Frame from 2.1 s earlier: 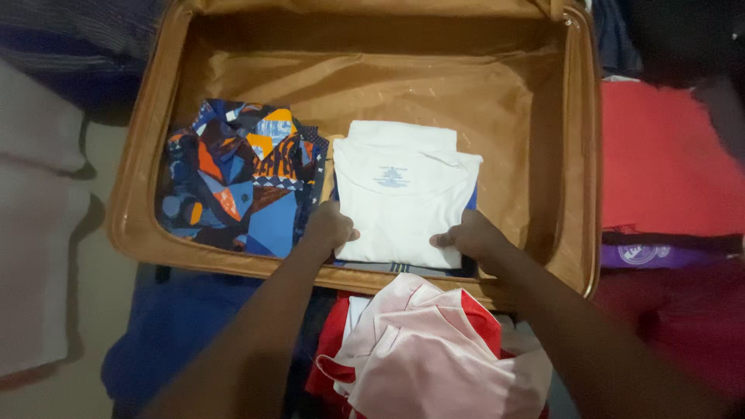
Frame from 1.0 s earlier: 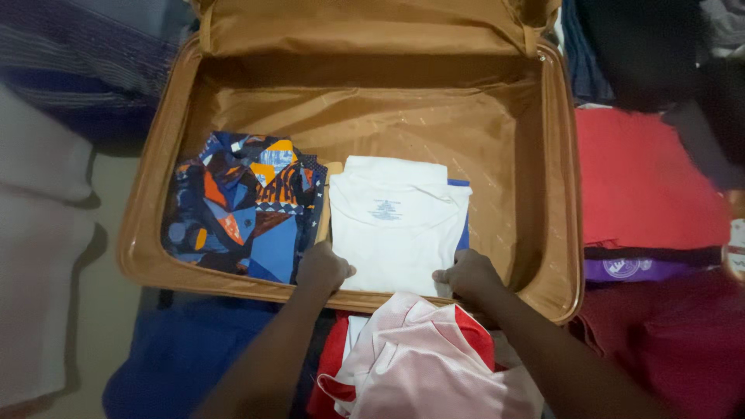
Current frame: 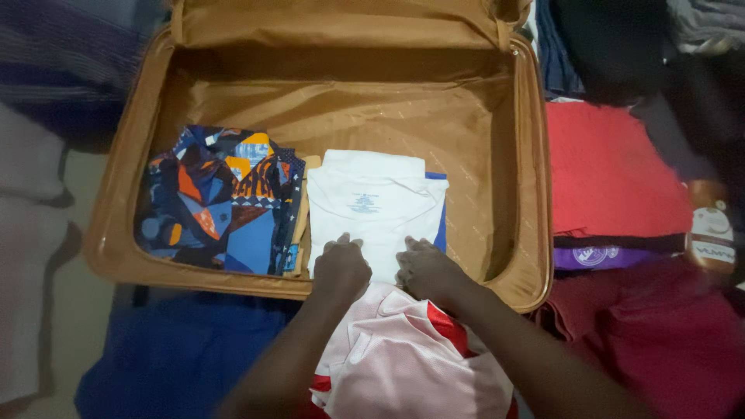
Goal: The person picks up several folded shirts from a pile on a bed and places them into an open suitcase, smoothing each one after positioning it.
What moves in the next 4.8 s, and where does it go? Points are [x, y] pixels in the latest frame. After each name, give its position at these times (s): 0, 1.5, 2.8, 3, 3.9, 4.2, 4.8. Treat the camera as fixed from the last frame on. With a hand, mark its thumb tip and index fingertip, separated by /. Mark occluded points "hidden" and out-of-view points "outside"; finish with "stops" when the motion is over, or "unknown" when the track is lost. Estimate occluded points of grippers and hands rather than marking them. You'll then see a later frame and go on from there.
coral red T-shirt: [613, 175] [613, 175] [638, 135] [632, 133] [634, 130] [621, 140] [627, 158]
black T-shirt with sama logo: [617, 243] [617, 243] [601, 151] [601, 148] [617, 145] [604, 158] [600, 182]
purple jersey with white trim: [605, 256] [605, 256] [625, 189] [635, 186] [707, 173] [704, 180] outside
red and white jersey with crest: hidden hidden [563, 217] [554, 212] [601, 183] [599, 196] hidden
left hand: [359, 261]/[358, 244] [585, 222]/[596, 210] [560, 257]/[553, 253] [552, 234]/[543, 243] [638, 238]/[620, 207] [610, 234]/[582, 208] [590, 233]/[577, 208]
right hand: [399, 276]/[402, 257] [559, 248]/[578, 193] [640, 193]/[630, 180] [639, 195]/[632, 177] [642, 194]/[632, 183] [617, 201]/[620, 187] [596, 188]/[602, 208]

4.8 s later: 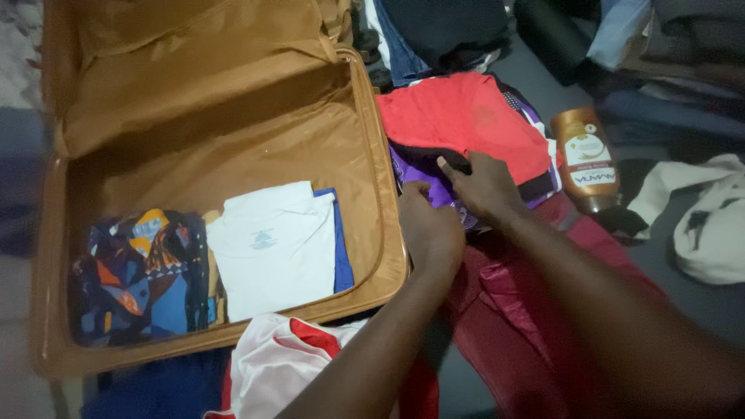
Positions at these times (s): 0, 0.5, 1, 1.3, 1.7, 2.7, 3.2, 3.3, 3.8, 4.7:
coral red T-shirt: [463, 122] [464, 117] [471, 130] [469, 129] [465, 128] [473, 113] [492, 120] [507, 117] [496, 160] [283, 285]
black T-shirt with sama logo: [442, 155] [449, 150] [434, 131] stops
left hand: [439, 207]/[424, 187] [421, 184]/[424, 173] [415, 195]/[414, 191] [420, 193]/[423, 183] [422, 197]/[422, 184] [443, 138]/[442, 130] [461, 149]/[456, 113] [421, 140]/[449, 129] [394, 139]/[401, 119] [271, 272]/[301, 257]
right hand: [439, 162]/[464, 174] [452, 161]/[463, 161] [434, 172]/[438, 174] [428, 188]/[437, 173] [444, 174]/[447, 180] [526, 156]/[493, 178] [517, 104]/[497, 94] [522, 99]/[505, 89] [548, 130]/[506, 127] [346, 231]/[331, 229]

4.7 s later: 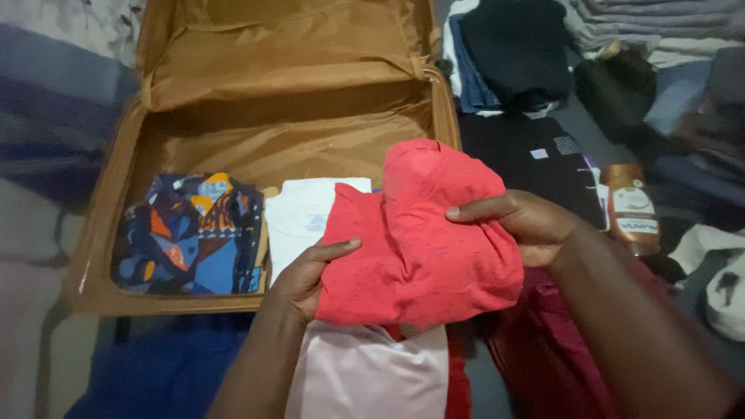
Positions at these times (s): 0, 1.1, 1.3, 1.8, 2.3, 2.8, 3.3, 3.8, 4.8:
white T-shirt with blue neck print: [299, 230] [299, 230] [299, 230] [299, 230] [299, 230] [299, 230] [322, 216] [324, 211] [330, 238]
coral red T-shirt: [417, 239] [316, 232] [317, 235] [318, 234] [327, 233] [324, 234] [316, 237] [312, 233] [305, 250]
left hand: [355, 241]/[375, 237] [271, 239]/[271, 217] [274, 248]/[266, 232] [273, 243]/[265, 219] [322, 209]/[330, 170] [321, 209]/[328, 205] [306, 237]/[313, 228] [306, 233]/[309, 231] [307, 254]/[313, 243]
right hand: [454, 212]/[425, 212] [361, 232]/[364, 232] [367, 238]/[365, 232] [364, 240]/[361, 234] [371, 241]/[384, 237] [374, 222]/[383, 215] [345, 230]/[344, 204] [340, 191]/[355, 189] [331, 214]/[316, 210]

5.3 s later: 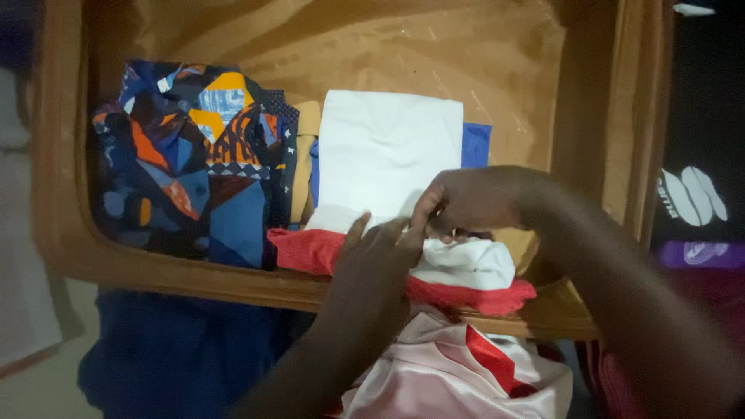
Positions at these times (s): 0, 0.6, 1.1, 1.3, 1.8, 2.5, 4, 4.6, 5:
white T-shirt with blue neck print: [440, 254] [430, 244] [446, 248] [438, 238] [366, 256] [359, 280] stops
coral red T-shirt: [402, 279] [402, 274] [401, 274] [402, 268] [418, 195] [414, 194] [416, 230] stops
plain white folded garment: [388, 151] [390, 149] [361, 203] [367, 188] [407, 99] [410, 128] stops
left hand: [397, 282]/[424, 205] [396, 269]/[416, 243] [394, 268]/[409, 241] [391, 263]/[411, 239] [419, 145]/[425, 113] [417, 115]/[394, 83] [409, 246]/[375, 195] [442, 234]/[428, 189] [597, 252]/[588, 195]
right hand: [432, 238]/[414, 248] [423, 131]/[425, 98] [419, 218]/[397, 211] [416, 194]/[393, 179] [470, 103]/[445, 125] [514, 119]/[472, 126] [423, 244]/[433, 188] outside outside

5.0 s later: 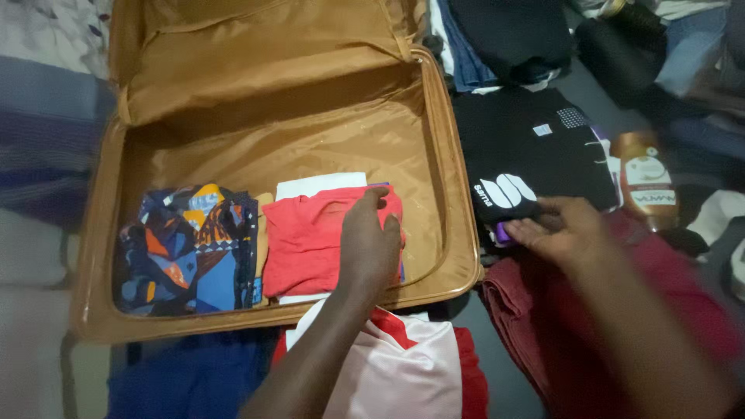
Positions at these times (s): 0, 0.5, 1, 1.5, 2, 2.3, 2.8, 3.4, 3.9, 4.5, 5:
black T-shirt with sama logo: [533, 157] [520, 149] [512, 150] [522, 169] [577, 177] [585, 139] [501, 180] [394, 231] [336, 222] [324, 235] [325, 239]
left hand: [390, 217]/[381, 191] [421, 215]/[414, 190] [480, 183]/[491, 199] [509, 155]/[522, 156] [503, 170]/[543, 166] [428, 183]/[480, 162] [338, 174]/[383, 161] [271, 257]/[302, 241] [238, 235]/[254, 219] [259, 235]/[265, 228] [276, 264]/[255, 258]
right hand: [545, 202]/[539, 213] [529, 177]/[521, 183] [525, 185]/[518, 185] [613, 188]/[591, 184] [649, 180]/[626, 179] [660, 138]/[607, 145] [668, 164]/[624, 190] [445, 217]/[431, 220] [376, 214]/[373, 214] [359, 220]/[361, 218] [362, 262]/[366, 252]

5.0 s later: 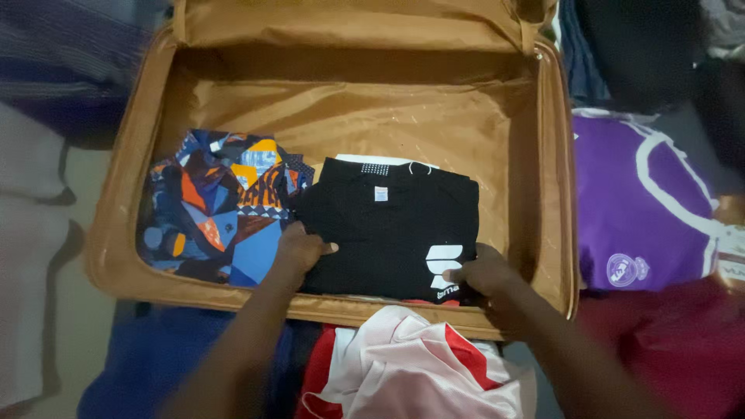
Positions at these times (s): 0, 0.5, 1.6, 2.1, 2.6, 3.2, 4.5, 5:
purple jersey with white trim: [640, 204] [640, 204] [640, 204] [640, 204] [642, 217] [636, 211] [629, 184] [657, 199]
left hand: [334, 248]/[309, 233] [337, 235]/[331, 197] [382, 254]/[372, 237] [569, 240]/[572, 225] [650, 261]/[646, 247] [603, 240]/[591, 266] [571, 181]/[604, 193] [608, 119]/[641, 119]
right hand: [443, 273]/[444, 261] [458, 254]/[471, 223] [477, 251]/[470, 242] [617, 269]/[605, 266] [602, 272]/[581, 270] [611, 258]/[593, 255] [653, 205]/[640, 187] outside/[735, 226]

